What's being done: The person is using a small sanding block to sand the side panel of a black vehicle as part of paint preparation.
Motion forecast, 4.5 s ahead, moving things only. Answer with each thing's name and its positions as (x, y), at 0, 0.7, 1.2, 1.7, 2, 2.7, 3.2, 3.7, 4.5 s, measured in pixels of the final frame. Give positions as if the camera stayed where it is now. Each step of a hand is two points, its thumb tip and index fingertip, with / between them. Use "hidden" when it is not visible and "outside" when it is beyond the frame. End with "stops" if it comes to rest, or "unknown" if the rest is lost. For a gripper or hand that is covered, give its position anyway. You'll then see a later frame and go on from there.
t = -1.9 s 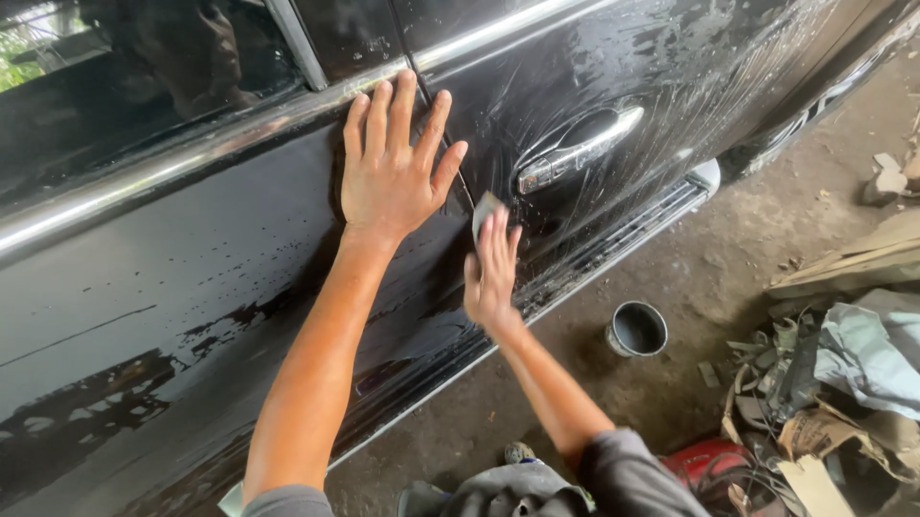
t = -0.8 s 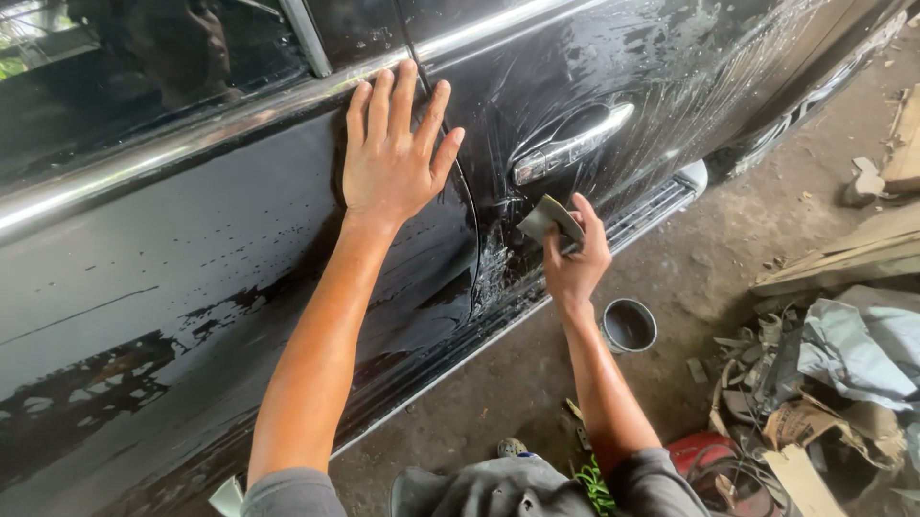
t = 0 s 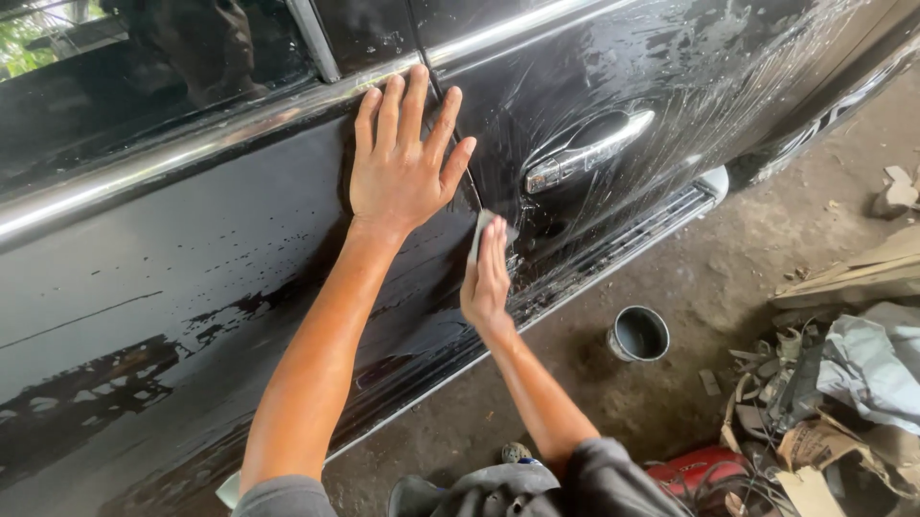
gray sanding pad: (489, 234) (496, 209) (499, 203) (531, 53) (523, 65) (465, 65) (447, 67) outside outside
left hand: (468, 138)/(453, 87) (469, 135)/(457, 83) (467, 131)/(454, 83) (436, 124)/(450, 76) (434, 121)/(448, 71) (430, 115)/(429, 56) (463, 121)/(432, 49) (465, 120)/(455, 68) (536, 126)/(528, 59)
right hand: (475, 241)/(488, 209) (482, 225)/(494, 194) (489, 216)/(510, 187) (506, 113)/(527, 67) (516, 105)/(533, 57) (466, 113)/(479, 62) (447, 135)/(464, 81) (574, 34)/outside (610, 51)/outside

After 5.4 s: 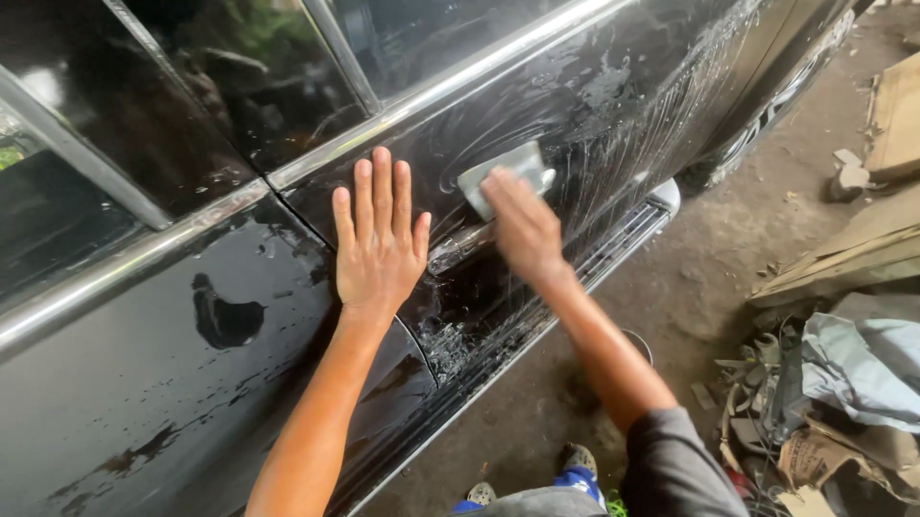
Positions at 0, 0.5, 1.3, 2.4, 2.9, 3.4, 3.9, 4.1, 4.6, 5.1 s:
gray sanding pad: (502, 175) (577, 166) (540, 182) (512, 185) (543, 202) (567, 196) (518, 194) (499, 204) (479, 214) (529, 184)
left hand: (424, 214)/(397, 160) (401, 228)/(367, 179) (399, 237)/(364, 191) (380, 241)/(340, 209) (379, 243)/(339, 211) (380, 243)/(337, 213) (390, 236)/(342, 205) (382, 232)/(351, 205) (365, 218)/(335, 200) (363, 219)/(324, 197)
right hand: (527, 196)/(507, 171) (552, 185)/(542, 167) (528, 207)/(516, 202) (524, 212)/(510, 195) (549, 223)/(541, 207) (557, 214)/(542, 203) (518, 227)/(506, 217) (526, 224)/(499, 223) (514, 236)/(487, 230) (543, 211)/(523, 199)

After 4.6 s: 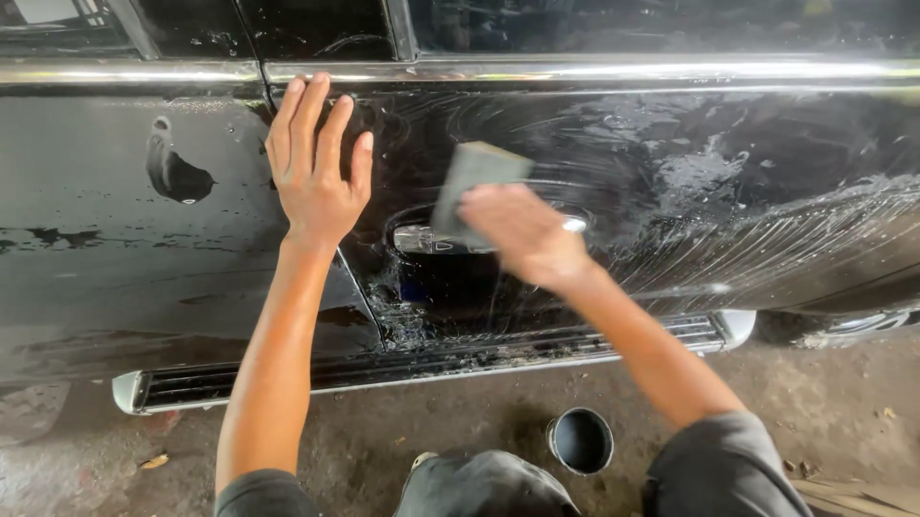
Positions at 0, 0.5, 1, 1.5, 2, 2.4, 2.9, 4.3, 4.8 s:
gray sanding pad: (479, 187) (548, 184) (544, 165) (663, 173) (536, 178) (536, 198) (550, 146) (571, 211) (485, 284)
left hand: (364, 133)/(344, 103) (361, 133)/(333, 94) (357, 135)/(330, 96) (345, 133)/(320, 95) (347, 137)/(323, 99) (342, 138)/(316, 97) (342, 143)/(317, 101) (338, 143)/(311, 106) (488, 300)/(467, 239)
right hand: (506, 227)/(477, 204) (550, 218)/(533, 195) (541, 212)/(537, 179) (671, 161)/(669, 142) (535, 170)/(556, 158) (538, 191)/(559, 185) (564, 148)/(586, 143) (556, 220)/(545, 201) (512, 286)/(503, 265)

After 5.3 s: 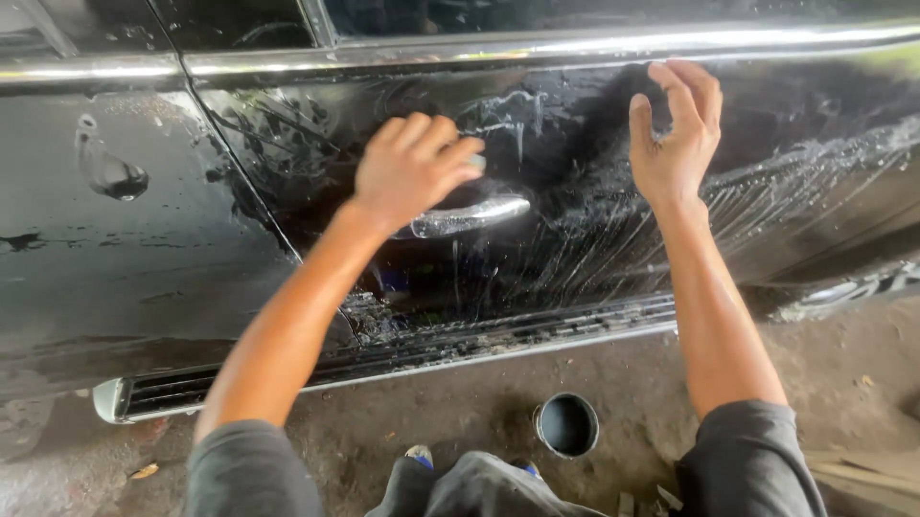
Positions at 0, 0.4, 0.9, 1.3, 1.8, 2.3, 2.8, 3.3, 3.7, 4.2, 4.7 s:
gray sanding pad: (469, 162) (506, 128) (496, 161) (491, 115) (504, 115) (504, 137) (483, 147) (539, 148) (519, 148) (511, 120) (506, 142)
left hand: (485, 174)/(481, 140) (530, 149)/(499, 113) (523, 160)/(486, 145) (518, 136)/(479, 127) (529, 144)/(495, 125) (527, 159)/(495, 127) (507, 179)/(486, 127) (535, 181)/(518, 123) (523, 181)/(500, 134) (531, 153)/(492, 118) (522, 165)/(484, 122)
right hand: (639, 96)/(648, 69) (636, 79)/(648, 37) (636, 75)/(652, 31) (638, 75)/(654, 27) (638, 74)/(657, 25) (639, 75)/(657, 26) (644, 78)/(663, 30) (643, 78)/(663, 30) (643, 77)/(664, 27) stops

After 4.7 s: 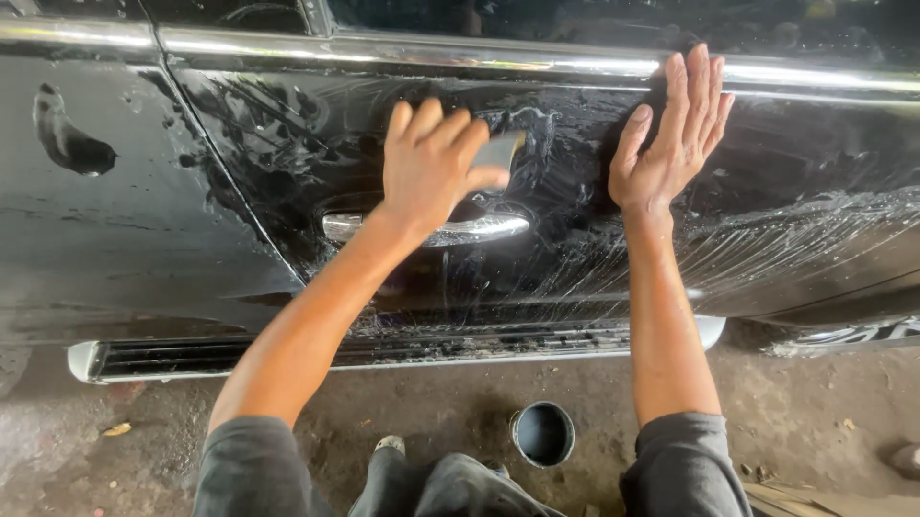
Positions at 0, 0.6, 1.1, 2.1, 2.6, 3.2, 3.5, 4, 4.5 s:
gray sanding pad: (494, 155) (526, 156) (489, 147) (498, 166) (499, 152) (499, 165) stops
left hand: (508, 181)/(473, 132) (507, 197)/(517, 118) (483, 192)/(498, 107) (515, 191)/(493, 125) (513, 183)/(482, 131) (512, 191)/(487, 124) (513, 188)/(487, 132) (517, 189)/(490, 124) (516, 185)/(484, 129)

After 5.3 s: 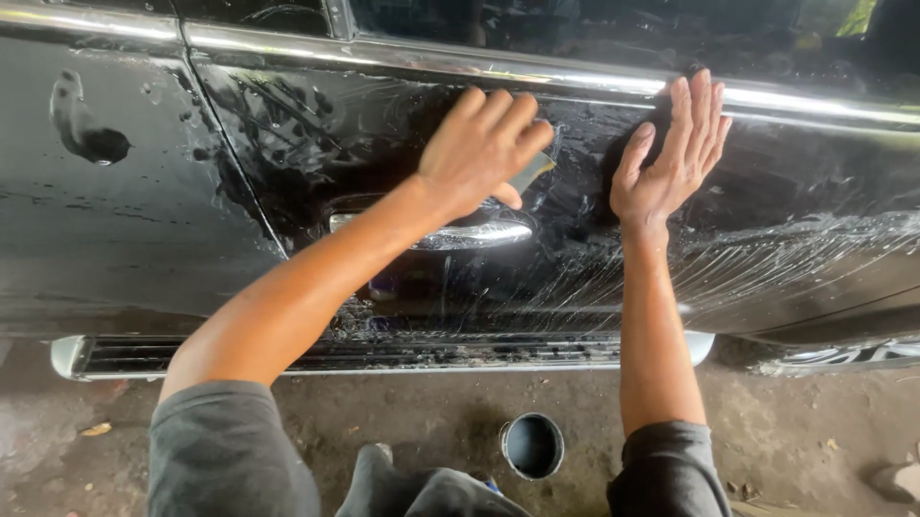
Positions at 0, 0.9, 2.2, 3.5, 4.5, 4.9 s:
gray sanding pad: (528, 171) (528, 161) (498, 192) (493, 203) (451, 193) (535, 193)
left hand: (511, 205)/(533, 115) (514, 205)/(537, 111) (349, 137)/(331, 101) (337, 140)/(322, 106) (337, 136)/(322, 105) (325, 121)/(318, 107)
right hand: (651, 122)/(683, 77) (651, 127)/(682, 86) (491, 227)/(505, 181) (509, 229)/(506, 190) (459, 223)/(432, 186) (509, 215)/(502, 178)

